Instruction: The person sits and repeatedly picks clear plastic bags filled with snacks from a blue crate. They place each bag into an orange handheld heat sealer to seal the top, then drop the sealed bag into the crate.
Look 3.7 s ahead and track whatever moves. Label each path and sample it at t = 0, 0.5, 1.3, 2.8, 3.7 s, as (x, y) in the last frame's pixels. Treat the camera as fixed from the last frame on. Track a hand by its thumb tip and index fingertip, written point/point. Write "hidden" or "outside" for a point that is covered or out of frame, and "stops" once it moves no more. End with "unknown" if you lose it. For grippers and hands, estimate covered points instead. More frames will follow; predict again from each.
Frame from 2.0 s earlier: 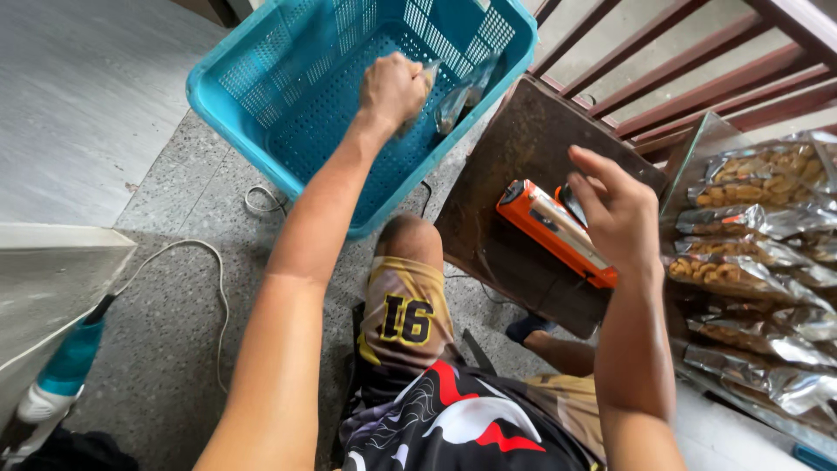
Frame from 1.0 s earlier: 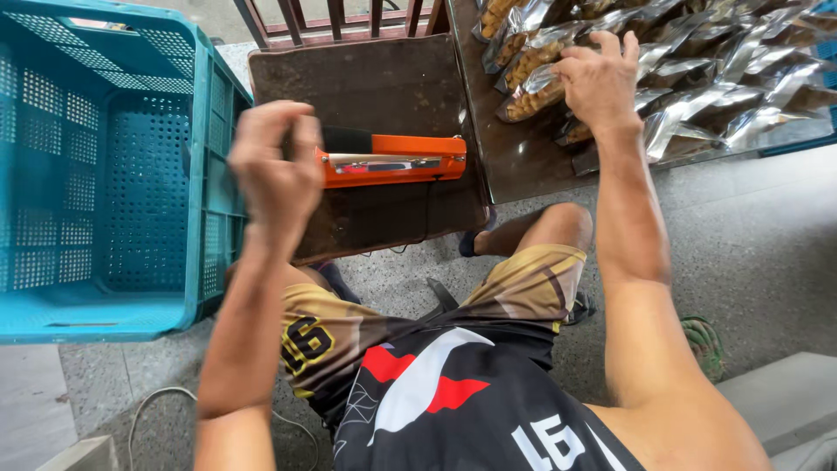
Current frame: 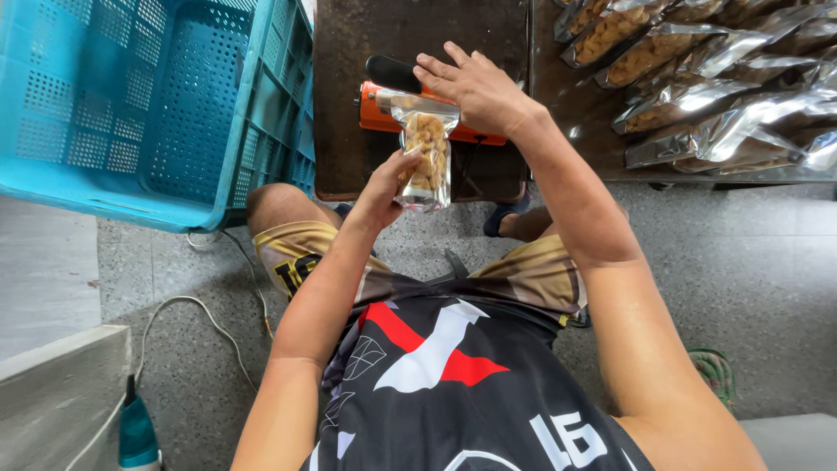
orange heat sealer with black handle: (429, 111) (434, 114) (432, 118) (423, 95) (428, 100)
clear bag of snacks: (424, 154) (428, 156) (430, 158) (427, 177) (144, 73)
left hand: (417, 154)/(427, 148) (419, 146)/(432, 149) (419, 149)/(429, 153) (417, 195)/(422, 159) (100, 37)/(111, 45)
right hand: (455, 102)/(422, 68) (442, 107)/(411, 82) (454, 121)/(410, 88) (466, 128)/(452, 101) (168, 2)/outside

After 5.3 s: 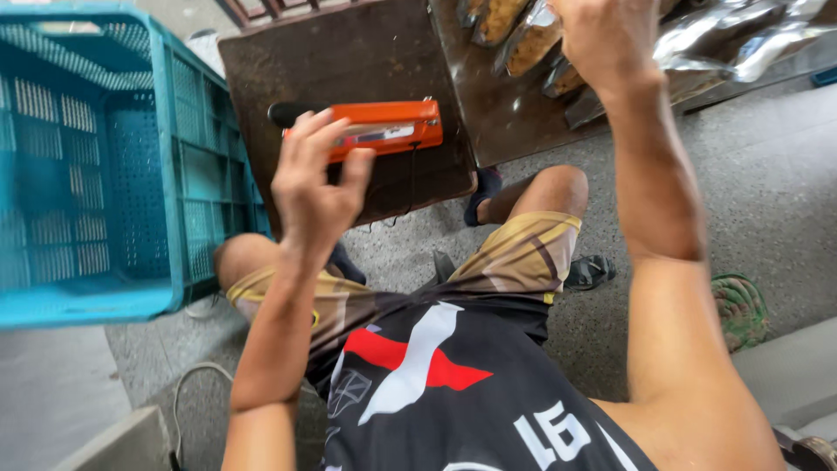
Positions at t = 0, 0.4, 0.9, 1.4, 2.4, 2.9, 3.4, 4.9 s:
orange heat sealer with black handle: (370, 130) (370, 130) (370, 143) (377, 145) (372, 143) (366, 136) (365, 130) (385, 138)
clear bag of snacks: hidden (404, 204) (369, 195) (372, 192) (370, 190) (366, 190) (367, 232) (79, 229)
left hand: (361, 152)/(336, 123) (413, 232)/(401, 183) (356, 195)/(374, 190) (358, 187)/(374, 187) (354, 185)/(371, 182) (351, 185)/(368, 181) (348, 241)/(370, 232) (13, 210)/(17, 202)

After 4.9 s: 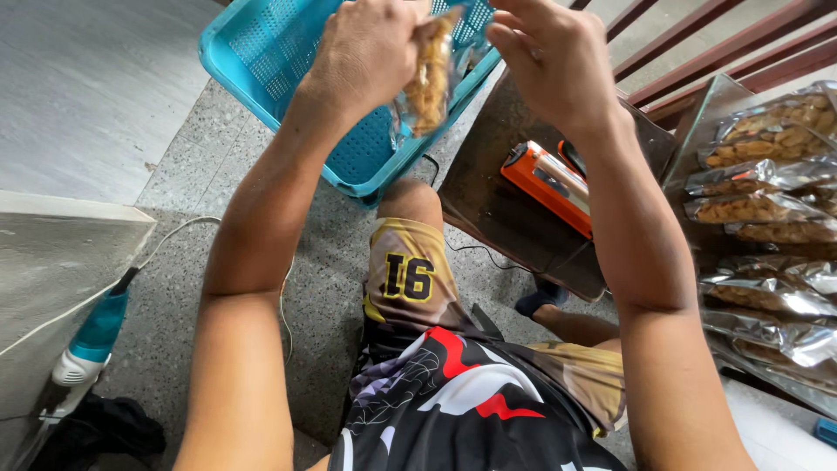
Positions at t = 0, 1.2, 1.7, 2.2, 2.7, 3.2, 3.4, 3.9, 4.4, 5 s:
orange heat sealer with black handle: (552, 186) (552, 186) (552, 186) (559, 186) (556, 195) (553, 196) (552, 195) (552, 193) (571, 193) (588, 175)
clear bag of snacks: hidden (790, 283) (703, 297) (567, 240) (575, 232) (574, 235) (575, 236) (574, 235) (577, 236) (595, 257)
left hand: (423, 29)/(419, 24) (453, 102)/(440, 57) (660, 322)/(700, 244) (556, 240)/(564, 231) (564, 225)/(569, 219) (563, 226)/(570, 224) (564, 226)/(571, 223) (563, 225)/(569, 225) (556, 233)/(567, 227) (566, 260)/(584, 233)
right hand: (500, 36)/(494, 2) (833, 314)/outside (791, 285)/(774, 271) (625, 196)/(618, 153) (605, 196)/(588, 160) (583, 201)/(576, 162) (585, 202)/(574, 163) (588, 196)/(571, 161) (637, 198)/(618, 157) (650, 216)/(651, 183)

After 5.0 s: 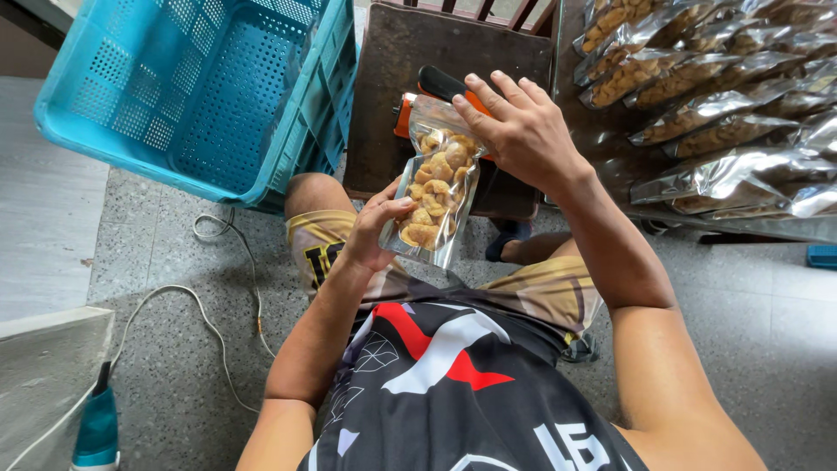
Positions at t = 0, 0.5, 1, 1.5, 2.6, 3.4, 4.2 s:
orange heat sealer with black handle: (451, 111) (454, 131) stops
clear bag of snacks: (435, 190) (361, 166) (158, 107) (237, 171) (239, 158) stops
clear bag of snacks: hidden hidden hidden hidden hidden (621, 84) (440, 176)
left hand: (407, 202)/(428, 170) (344, 205)/(345, 142) (123, 134)/(80, 71) (186, 77)/(198, 80) (249, 86)/(253, 128) (484, 131)/(475, 99) (437, 171)/(445, 171)
right hand: (475, 132)/(459, 100) (391, 100)/(368, 63) (190, 64)/(153, 72) (229, 167)/(228, 180) (442, 118)/(425, 93) (666, 71)/(657, 77) (468, 124)/(447, 88)

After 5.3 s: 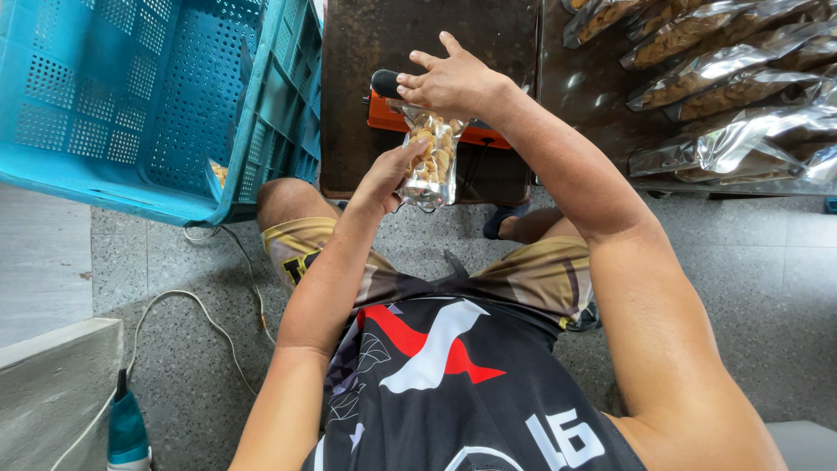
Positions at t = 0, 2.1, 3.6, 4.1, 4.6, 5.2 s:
clear bag of snacks: (430, 160) (117, 19) (241, 17) stops
clear bag of snacks: hidden hidden (692, 104) (504, 179) (419, 168) (422, 157)
left hand: (425, 138)/(435, 146) (110, 68)/(33, 43) (475, 115)/(479, 100) (499, 212)/(494, 138) (413, 165)/(420, 161) (416, 141)/(422, 147)
right hand: (433, 112)/(401, 92) outside (720, 81)/(708, 54) (546, 132)/(526, 117) (453, 91)/(411, 60) (429, 106)/(395, 81)

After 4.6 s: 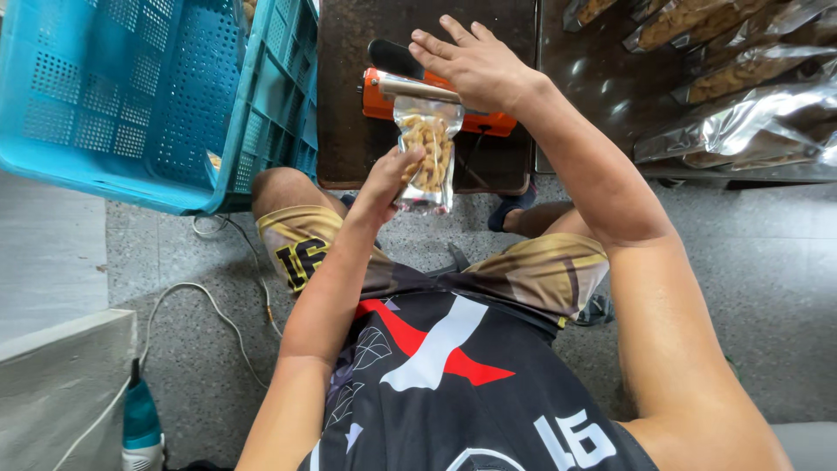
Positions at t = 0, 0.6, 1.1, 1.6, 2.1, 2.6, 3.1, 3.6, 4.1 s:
orange heat sealer with black handle: (435, 98) (438, 107) (434, 104) (434, 102) (436, 101) (459, 92) stops
clear bag of snacks: (425, 154) (428, 143) (429, 142) (429, 142) (427, 140) (410, 164) (389, 151) (124, 1) (239, 37)
left hand: (419, 151)/(427, 147) (422, 127)/(429, 133) (422, 124)/(433, 128) (422, 123)/(433, 128) (420, 123)/(432, 129) (387, 155)/(410, 157) (381, 167)/(388, 127) (145, 38)/outside (196, 68)/(193, 64)
right hand: (458, 75)/(414, 44) (436, 91)/(401, 67) (457, 118)/(401, 72) (453, 106)/(400, 70) (438, 100)/(398, 68) (464, 50)/(444, 30) (394, 88)/(391, 81) outside (234, 24)/(224, 42)

